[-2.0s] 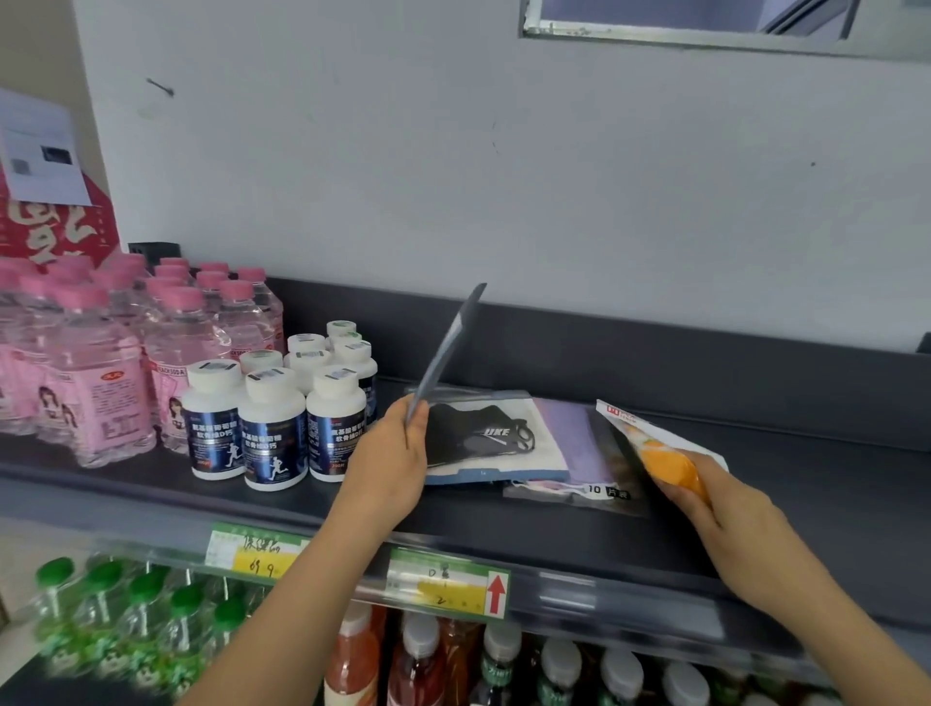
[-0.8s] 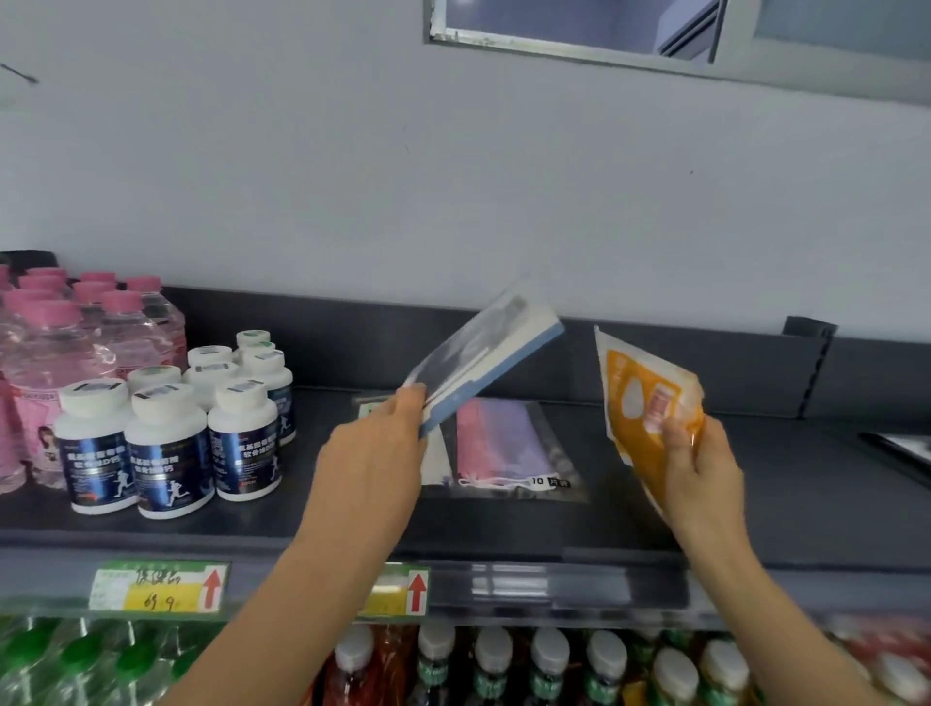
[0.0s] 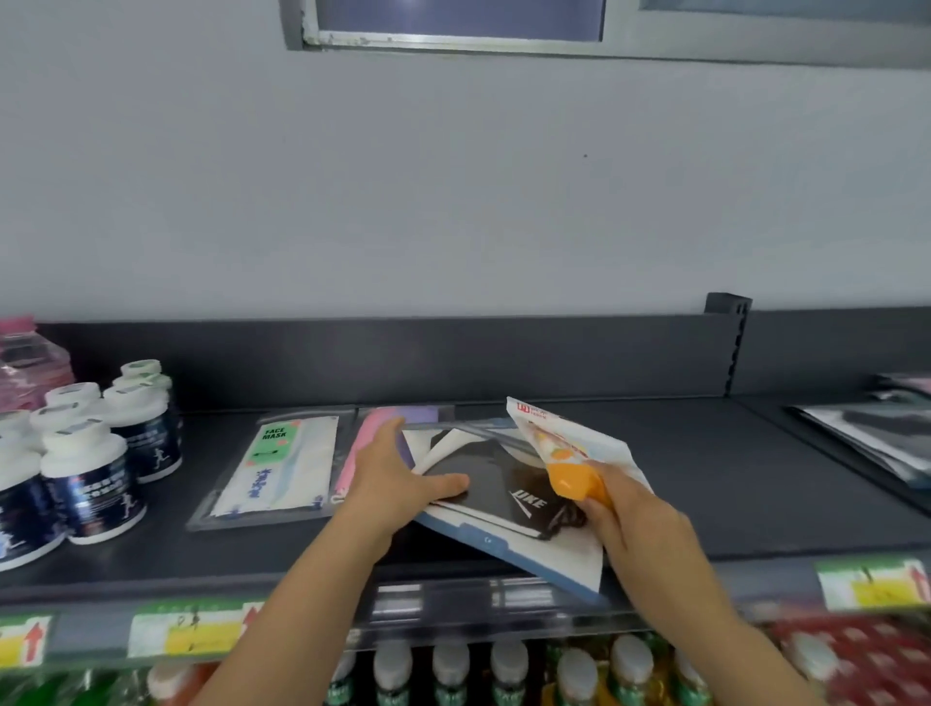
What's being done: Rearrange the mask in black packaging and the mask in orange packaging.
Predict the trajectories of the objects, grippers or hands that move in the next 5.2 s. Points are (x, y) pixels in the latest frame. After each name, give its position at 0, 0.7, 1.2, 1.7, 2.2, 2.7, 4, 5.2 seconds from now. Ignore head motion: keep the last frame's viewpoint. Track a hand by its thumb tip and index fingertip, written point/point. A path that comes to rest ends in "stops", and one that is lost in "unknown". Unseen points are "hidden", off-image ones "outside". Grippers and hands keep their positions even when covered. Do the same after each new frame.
orange and white mask pack: (573, 451) (572, 433) (720, 416) outside outside outside outside outside
black mask packs with blue trim: (498, 492) (472, 371) (604, 331) (913, 385) outside outside outside outside
left hand: (467, 476)/(408, 409) (496, 413)/(512, 395) (660, 436)/(627, 363) outside/(866, 350) outside outside outside outside
right hand: (578, 483)/(572, 455) (590, 503)/(565, 457) (743, 469)/(785, 398) outside outside outside outside outside

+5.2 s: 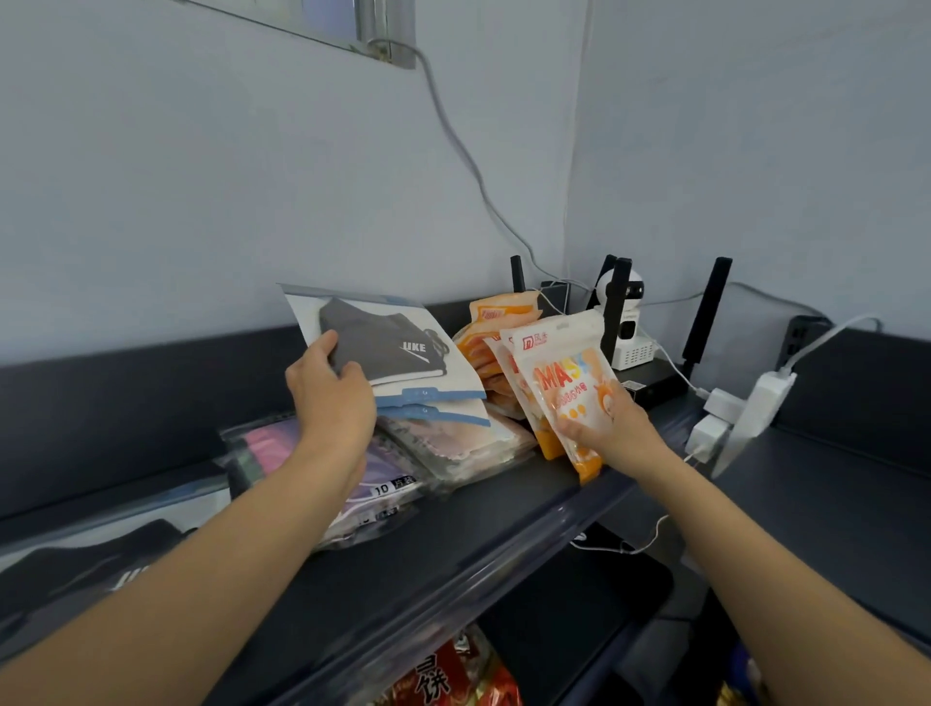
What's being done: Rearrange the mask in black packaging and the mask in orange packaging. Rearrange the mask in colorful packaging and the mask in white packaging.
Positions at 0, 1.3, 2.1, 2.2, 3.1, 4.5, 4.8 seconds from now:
orange and white mask pack: (570, 386) (516, 407) stops
black mask packs with blue trim: (387, 354) (111, 552) (56, 572) outside stops
left hand: (344, 364)/(326, 326) outside outside outside unknown
right hand: (546, 423)/(589, 381) (151, 534)/(198, 494) (14, 703)/(31, 575) outside unknown

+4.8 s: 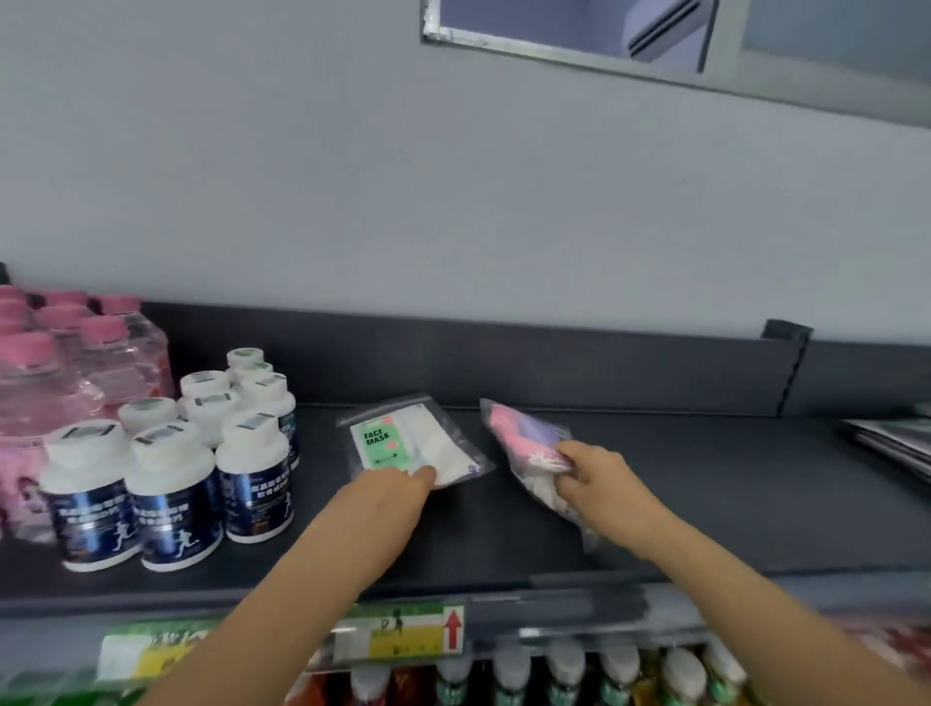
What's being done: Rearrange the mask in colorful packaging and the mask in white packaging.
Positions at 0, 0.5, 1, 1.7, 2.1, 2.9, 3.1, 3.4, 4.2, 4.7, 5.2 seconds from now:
black mask packs with blue trim: (895, 434) (895, 434) (895, 434) (895, 434) (895, 434) (895, 434) (895, 434) (895, 434) (895, 434) (925, 457) (918, 457)
white mask pack with green label: (412, 444) (750, 410) outside outside outside outside outside outside stops
pink and purple mask pack: (535, 454) (820, 469) outside outside outside outside outside outside outside outside outside
stack of black mask packs: (895, 454) (895, 454) (895, 454) (895, 454) (895, 454) (895, 454) (895, 454) (895, 454) (895, 454) (856, 510) (826, 509)
left hand: (397, 486)/(427, 458) (728, 522)/(871, 451) outside outside outside outside outside outside outside outside outside
right hand: (564, 479)/(558, 484) (842, 506)/(835, 432) outside outside outside outside outside outside outside outside outside

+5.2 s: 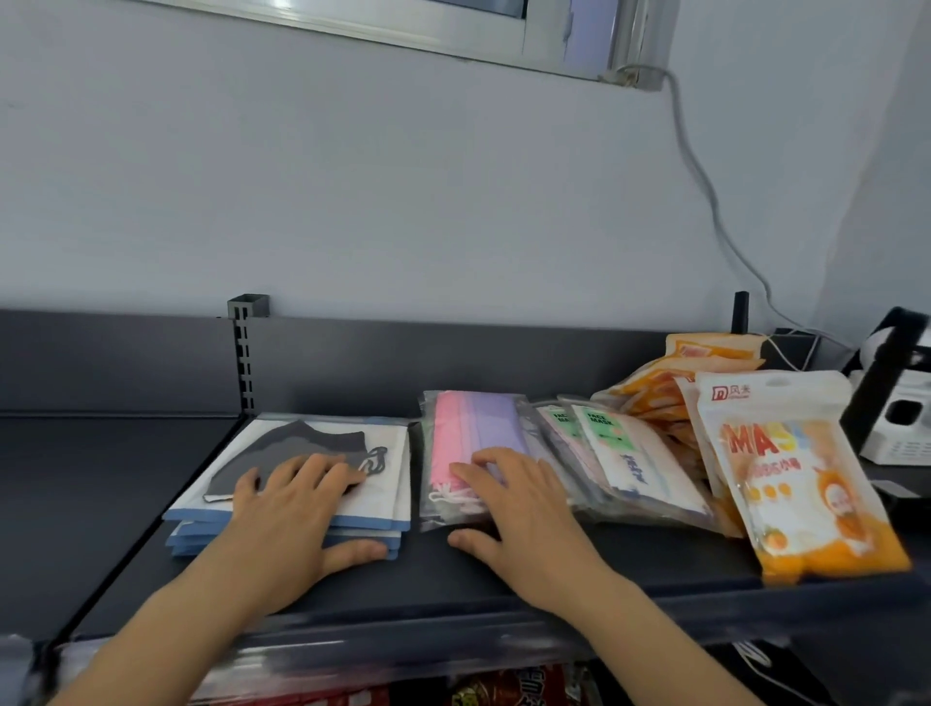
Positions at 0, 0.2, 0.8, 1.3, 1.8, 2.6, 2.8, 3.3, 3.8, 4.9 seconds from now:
black mask packs with blue trim: (298, 466) (300, 467) (306, 467) (291, 462) (267, 442) (203, 412) (57, 385) outside outside outside
stack of black mask packs: (201, 540) (208, 539) (293, 540) (237, 543) (198, 578) outside outside outside outside outside
stack of colorful mask packs: (444, 517) (446, 512) (410, 520) stops
left hand: (389, 546)/(368, 474) (393, 537)/(357, 491) (250, 479)/(220, 436) (269, 487)/(260, 470) (211, 502)/(161, 382) (161, 515)/(49, 383) outside outside outside outside
right hand: (446, 523)/(446, 452) (455, 519)/(448, 452) (385, 494)/(414, 444) (313, 491)/(348, 460) (334, 497)/(364, 424) (289, 504)/(366, 403) (173, 491)/(264, 381) outside/(33, 516) outside/(75, 511) outside/(46, 512)

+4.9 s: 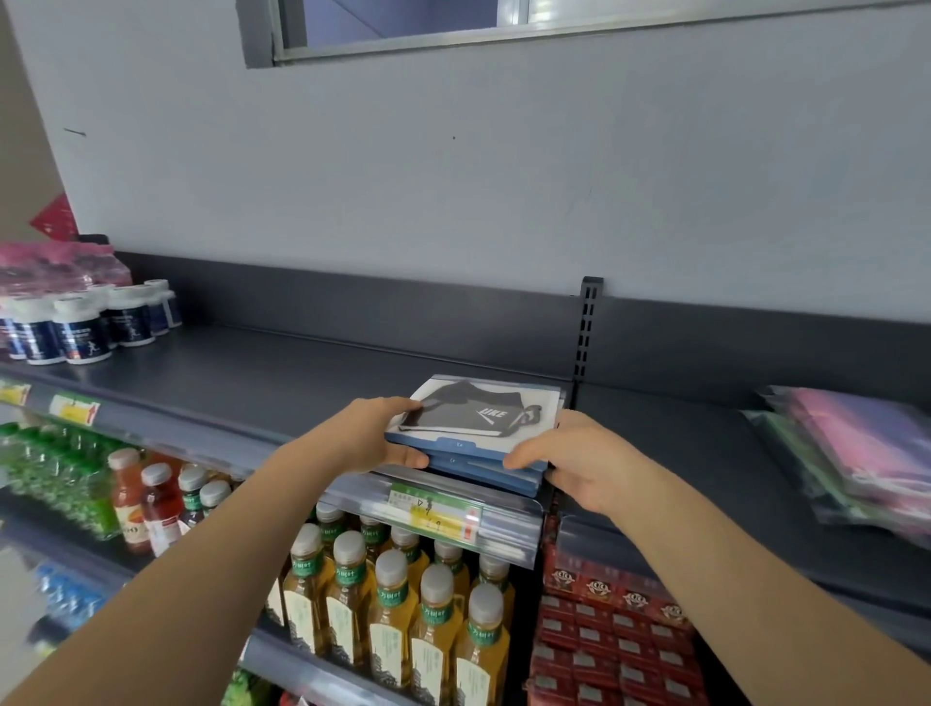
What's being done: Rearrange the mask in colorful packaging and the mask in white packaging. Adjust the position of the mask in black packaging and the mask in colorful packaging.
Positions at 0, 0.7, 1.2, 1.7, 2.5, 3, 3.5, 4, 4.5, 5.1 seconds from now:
pink and purple mask pack: (868, 444) (868, 444) (868, 444) (868, 444) (868, 437) (842, 423) (776, 389) (775, 386) (751, 387) (760, 395)
stack of black mask packs: (468, 466) (462, 459) (489, 454) (598, 467) stops
stack of colorful mask packs: (822, 480) (822, 480) (822, 480) (822, 480) (875, 507) (789, 368) hidden hidden hidden hidden
left hand: (425, 457)/(421, 398) (423, 454)/(425, 392) (427, 460)/(429, 379) (599, 472)/(629, 397) (922, 469)/(811, 435) (823, 473)/(749, 374) (793, 440)/(730, 354) (779, 409)/(715, 329) (800, 387)/(671, 287) (814, 375)/(696, 235)
right hand: (487, 467)/(506, 426) (492, 488)/(528, 443) (502, 473)/(519, 430) (735, 447)/(782, 381) (919, 493)/outside (875, 464)/(915, 458) (806, 469)/(842, 394) (792, 436)/outside (777, 404)/outside (790, 381)/outside

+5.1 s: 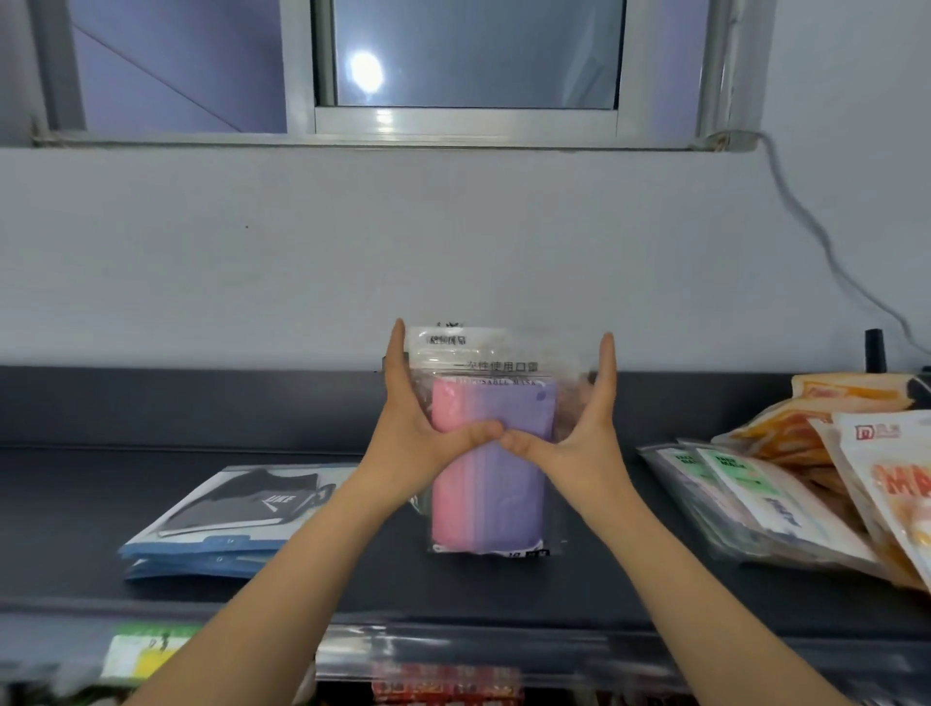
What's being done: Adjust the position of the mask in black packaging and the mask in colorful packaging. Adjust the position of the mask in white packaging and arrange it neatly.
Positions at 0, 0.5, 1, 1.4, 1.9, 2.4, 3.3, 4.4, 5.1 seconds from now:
pink and purple mask pack: (492, 451) (487, 453) (472, 445) (368, 358) (3, 402) outside outside outside outside
left hand: (506, 432)/(411, 320) (498, 435)/(411, 361) (487, 485)/(399, 395) (371, 382)/(286, 292) outside outside outside outside outside/(19, 474)
right hand: (489, 440)/(597, 329) (490, 441)/(582, 358) (466, 489)/(552, 396) (381, 389)/(463, 317) (7, 404)/(81, 360) outside outside outside (65, 489)/(102, 416)

